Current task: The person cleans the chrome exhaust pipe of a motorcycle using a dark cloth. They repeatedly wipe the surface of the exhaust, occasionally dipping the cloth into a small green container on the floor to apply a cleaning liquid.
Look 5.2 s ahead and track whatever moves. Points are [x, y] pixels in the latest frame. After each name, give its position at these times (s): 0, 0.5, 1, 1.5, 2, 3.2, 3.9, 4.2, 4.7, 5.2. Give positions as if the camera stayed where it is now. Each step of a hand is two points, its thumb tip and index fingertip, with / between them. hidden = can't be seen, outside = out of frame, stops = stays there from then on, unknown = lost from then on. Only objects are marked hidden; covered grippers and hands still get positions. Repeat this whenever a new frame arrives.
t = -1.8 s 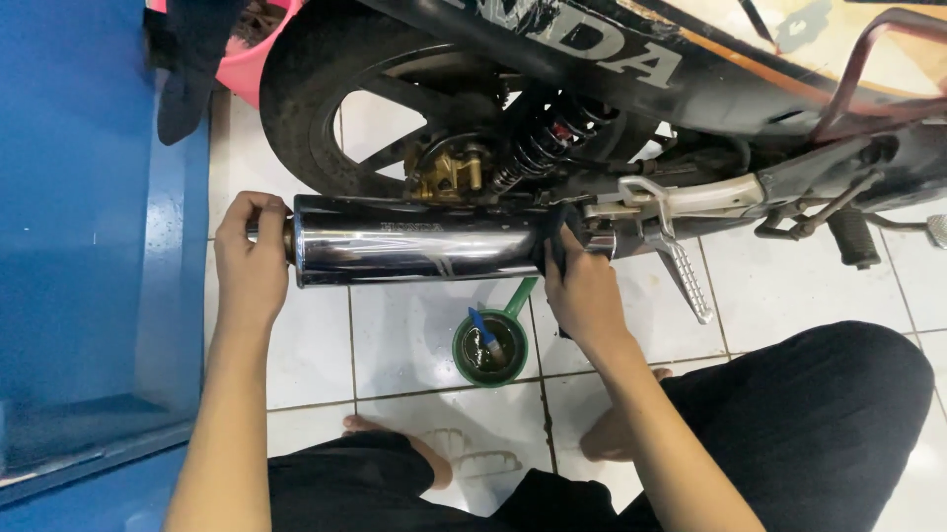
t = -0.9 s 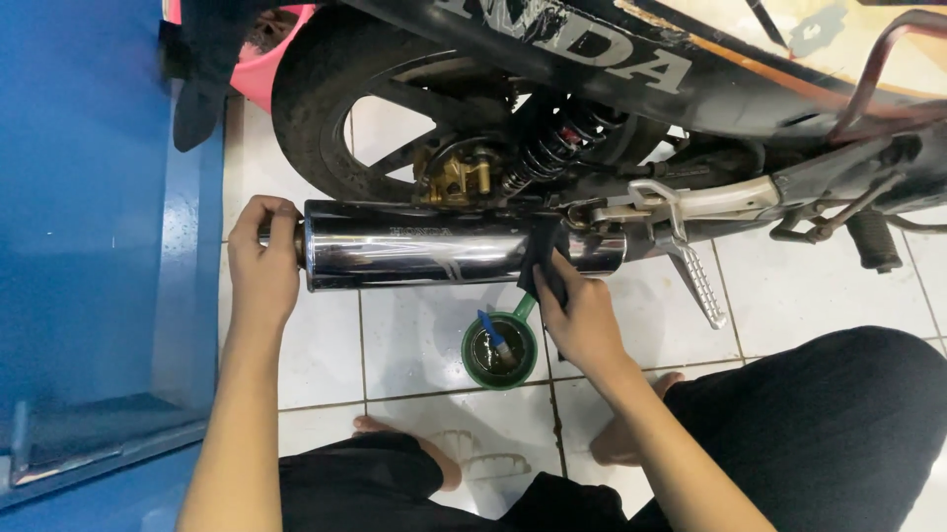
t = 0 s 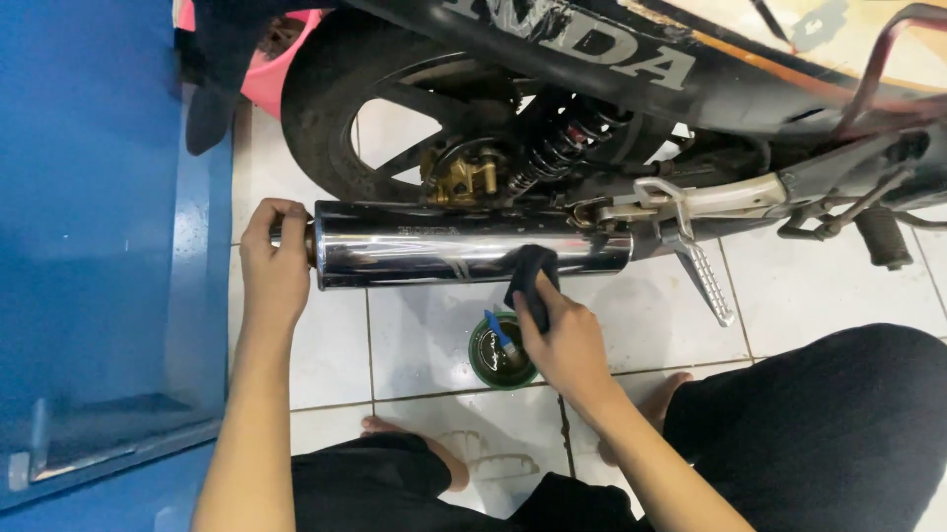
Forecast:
dark cloth: [531, 275] [531, 287] [538, 275] [528, 251] [487, 256] [456, 237] [415, 251] [417, 250] [437, 217] [412, 239]
right hand: [514, 296]/[520, 299] [523, 305]/[530, 298] [528, 299]/[533, 282] [510, 273]/[520, 256] [487, 301]/[479, 269] [449, 260]/[454, 241] [416, 276]/[416, 253] [418, 272]/[416, 249] [428, 250]/[431, 226] [412, 264]/[412, 238]

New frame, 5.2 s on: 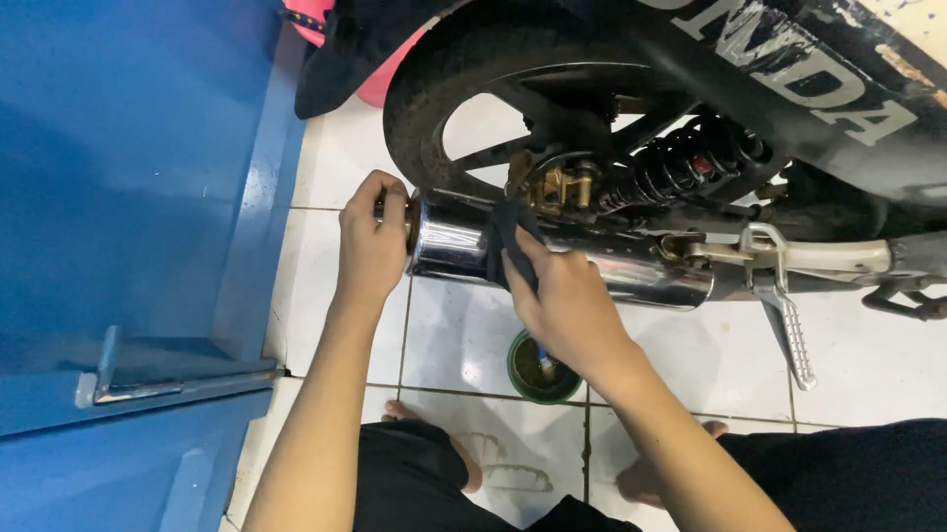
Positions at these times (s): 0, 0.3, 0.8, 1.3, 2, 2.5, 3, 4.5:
dark cloth: [509, 239] [495, 238] [472, 230] [462, 214] [452, 215] [461, 244] [468, 208] [446, 278]
right hand: [507, 265]/[506, 238] [495, 267]/[495, 241] [461, 257]/[466, 222] [448, 246]/[453, 220] [447, 243]/[450, 215] [457, 273]/[460, 244] [455, 231]/[468, 211] [441, 288]/[436, 269]

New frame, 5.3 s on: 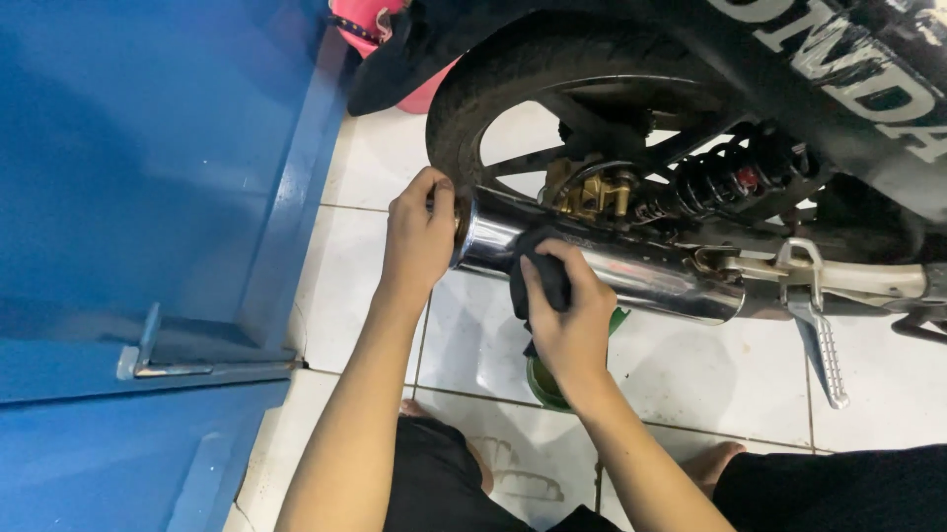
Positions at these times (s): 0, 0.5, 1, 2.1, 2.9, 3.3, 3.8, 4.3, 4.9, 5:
dark cloth: [542, 272] [536, 284] [547, 270] [594, 287] [597, 306] [659, 311] [644, 325] [686, 321] [698, 320] [683, 313]
right hand: [520, 268]/[526, 256] [521, 277]/[524, 265] [541, 272]/[545, 253] [594, 313]/[589, 277] [602, 323]/[602, 287] [645, 320]/[654, 292] [643, 337]/[654, 306] [658, 331]/[706, 303] [686, 331]/[705, 296] [674, 330]/[692, 293]

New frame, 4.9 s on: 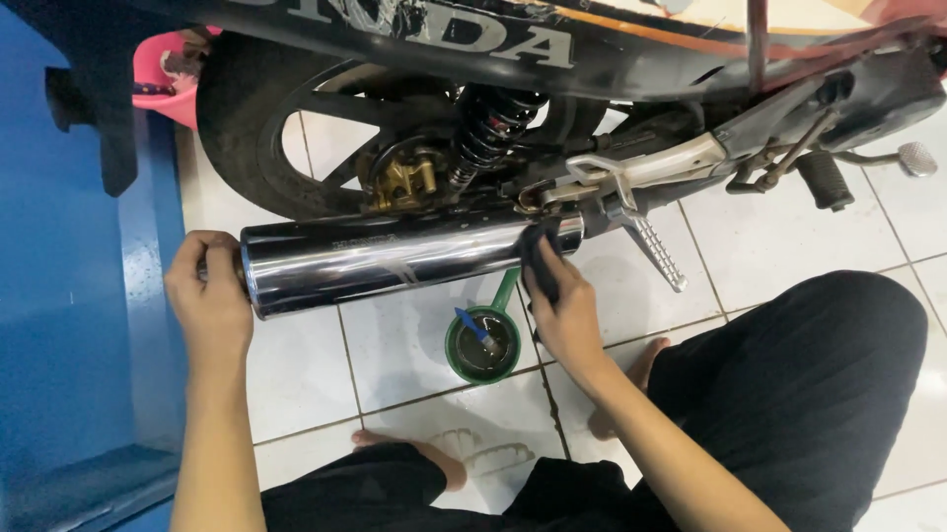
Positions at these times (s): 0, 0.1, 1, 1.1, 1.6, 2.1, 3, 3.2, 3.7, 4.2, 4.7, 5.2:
dark cloth: [539, 259] [524, 258] [532, 258] [537, 263] [564, 239] [560, 241] [547, 269] [558, 268] [549, 282] [536, 298] [555, 282] [539, 290]
right hand: [530, 274]/[537, 233] [520, 277]/[526, 236] [526, 271]/[535, 232] [534, 283]/[542, 242] [559, 244]/[568, 210] [557, 251]/[568, 218] [542, 280]/[557, 240] [550, 279]/[563, 240] [538, 295]/[549, 257] [529, 306]/[540, 272] [545, 287]/[562, 252] [533, 291]/[549, 255]

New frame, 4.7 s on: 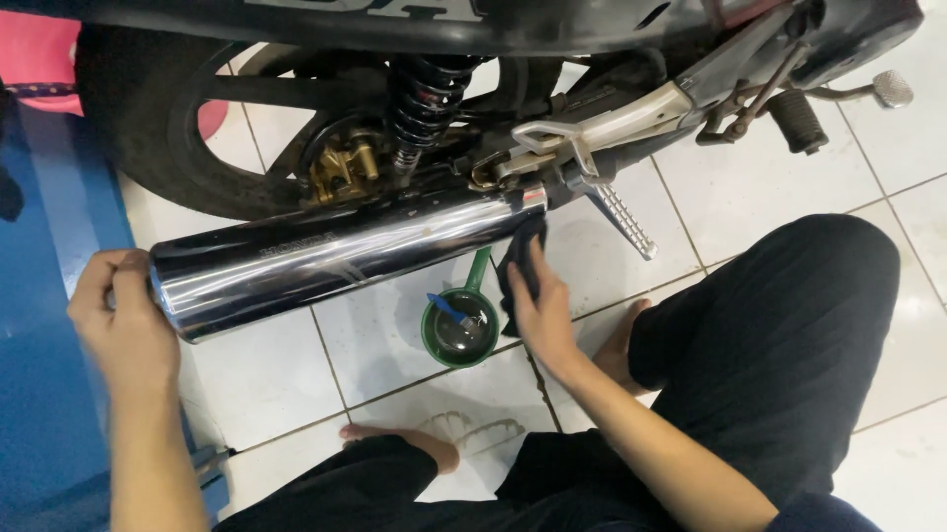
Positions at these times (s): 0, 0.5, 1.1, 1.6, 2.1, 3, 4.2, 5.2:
dark cloth: [522, 260] [506, 271] [502, 281] [476, 297] [494, 283] [475, 270] [384, 282] [279, 324]
right hand: [512, 267]/[527, 227] [499, 274]/[513, 232] [492, 279]/[499, 246] [476, 290]/[480, 259] [485, 285]/[492, 250] [471, 286]/[479, 238] [390, 305]/[378, 256] [279, 342]/[263, 285]

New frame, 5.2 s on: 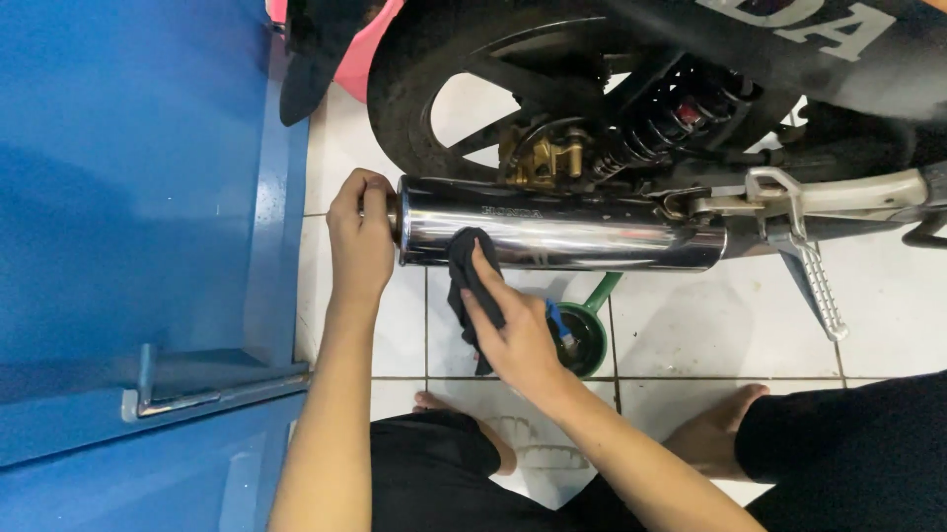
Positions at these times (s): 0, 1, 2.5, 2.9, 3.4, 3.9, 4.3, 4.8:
dark cloth: [472, 279] [436, 287] [473, 297] [486, 297] [497, 302] [515, 295] [544, 300] [575, 295]
right hand: [467, 295]/[471, 242] [451, 311]/[429, 272] [472, 299]/[453, 275] [488, 298]/[471, 278] [499, 303]/[482, 281] [524, 305]/[506, 281] [547, 306]/[532, 280] [575, 306]/[563, 280]

